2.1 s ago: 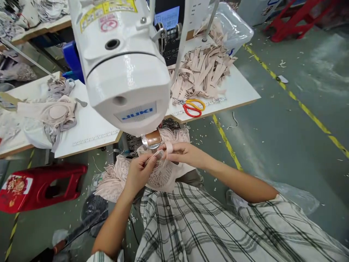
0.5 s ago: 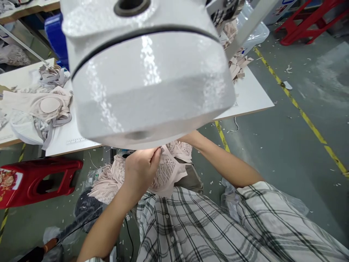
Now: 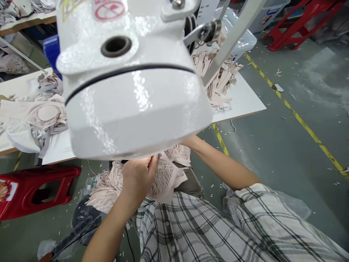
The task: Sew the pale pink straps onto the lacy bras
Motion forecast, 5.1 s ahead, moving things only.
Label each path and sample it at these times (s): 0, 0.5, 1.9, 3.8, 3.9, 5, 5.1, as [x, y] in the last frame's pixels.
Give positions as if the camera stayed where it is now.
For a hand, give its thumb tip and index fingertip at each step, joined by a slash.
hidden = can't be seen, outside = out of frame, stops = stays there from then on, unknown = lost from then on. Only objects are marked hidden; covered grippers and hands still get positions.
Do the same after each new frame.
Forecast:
pale pink lace bra: [165, 178] [165, 177] [159, 170] [171, 163] [172, 163] [156, 166] [156, 166]
left hand: [156, 155]/[158, 153] [156, 157]/[157, 153] [140, 159]/[143, 156] [165, 165]/[160, 149] [165, 166]/[160, 150] [131, 155]/[140, 157] [130, 155]/[139, 157]
right hand: [156, 133]/[161, 134] [156, 133]/[159, 134] [150, 133]/[152, 134] [156, 130]/[154, 130] [156, 131]/[154, 130] [161, 153]/[166, 149] [162, 154]/[166, 149]

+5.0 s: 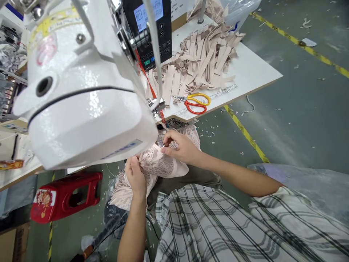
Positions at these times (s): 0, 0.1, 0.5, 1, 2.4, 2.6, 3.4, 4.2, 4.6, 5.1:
pale pink lace bra: [158, 163] [158, 163] [156, 164] [174, 180] [169, 169] [162, 172] [154, 171] [149, 169] [153, 172] [157, 170]
left hand: [133, 156]/[143, 156] [132, 156]/[141, 156] [132, 156]/[141, 156] [154, 164]/[170, 169] [168, 176]/[166, 175] [174, 186]/[181, 180] [162, 182]/[163, 187] [162, 172]/[162, 168] [167, 183]/[169, 187] [166, 175]/[166, 177]
right hand: [160, 150]/[165, 145] [160, 151]/[165, 145] [158, 157]/[164, 144] [181, 191]/[182, 190] [172, 162]/[174, 161] unknown

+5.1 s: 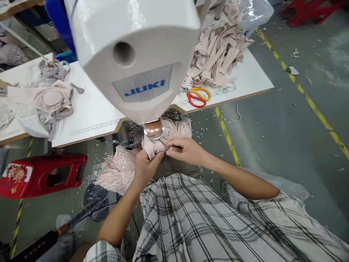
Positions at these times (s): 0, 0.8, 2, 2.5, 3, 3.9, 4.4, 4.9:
pale pink lace bra: [153, 147] [161, 146] [145, 143] [143, 133] [141, 133] [143, 135] [154, 134] [155, 132]
left hand: [162, 152]/[161, 155] [169, 150]/[165, 152] [157, 169]/[136, 133] [151, 146]/[156, 130] [157, 144]/[160, 125] [157, 142]/[155, 124] [157, 138]/[153, 122] [157, 139]/[155, 122]
right hand: [168, 151]/[167, 152] [173, 149]/[170, 147] [162, 137]/[163, 140] [159, 127]/[159, 129] [162, 123]/[158, 124] [152, 108]/[146, 100] unknown

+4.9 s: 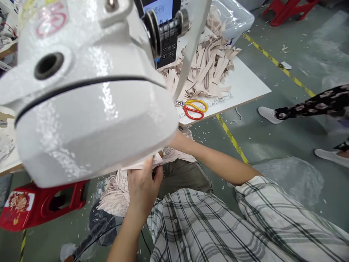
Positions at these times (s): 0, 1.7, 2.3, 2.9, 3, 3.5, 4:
pale pink lace bra: [155, 159] [164, 185] [156, 169] [166, 175] [168, 172] [157, 176] [159, 176]
red and yellow scissors: [193, 109] [193, 109] [193, 109] [191, 108] [192, 110] [191, 178] [193, 177]
right hand: [150, 131]/[144, 123] [175, 166]/[170, 171] [161, 170]/[160, 168] [197, 108]/[193, 103] [197, 113]/[196, 108] [193, 187]/[187, 175] [195, 184]/[187, 174]

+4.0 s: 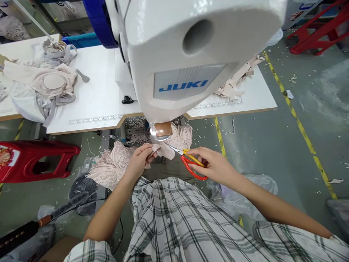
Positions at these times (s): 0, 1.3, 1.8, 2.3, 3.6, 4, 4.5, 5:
pale pink lace bra: [161, 151] hidden [177, 140] [170, 155] [154, 135] [161, 133] stops
red and yellow scissors: [189, 160] [204, 111] [218, 100] stops
right hand: [191, 165]/[185, 156] [204, 116]/[203, 108] [184, 134]/[186, 136] [182, 137]/[176, 144] [165, 106]/[164, 107] [166, 106]/[163, 105] [169, 107]/[169, 105] [176, 114]/[175, 113]

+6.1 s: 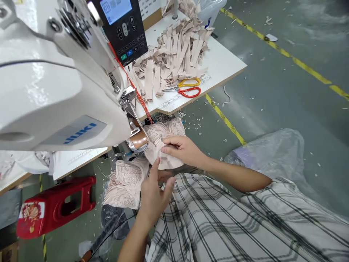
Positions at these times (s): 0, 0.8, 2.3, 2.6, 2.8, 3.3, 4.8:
pale pink lace bra: [162, 154] [149, 173] [179, 135] [165, 145] [154, 148] [145, 148] [145, 148]
pale pink lace bra: [127, 182] [127, 182] [127, 182] [127, 182] [127, 182] [118, 198] [165, 172]
left hand: [169, 177]/[157, 159] [151, 180]/[158, 185] [131, 161]/[131, 150] [152, 162]/[150, 154] [136, 178]/[137, 176] [127, 196]/[130, 207] [165, 162]/[173, 163]
right hand: [161, 149]/[163, 152] [162, 172]/[162, 173] [265, 83]/[248, 84] [195, 125]/[198, 121] [163, 144]/[160, 136] [142, 202]/[143, 191] [155, 130]/[158, 126]

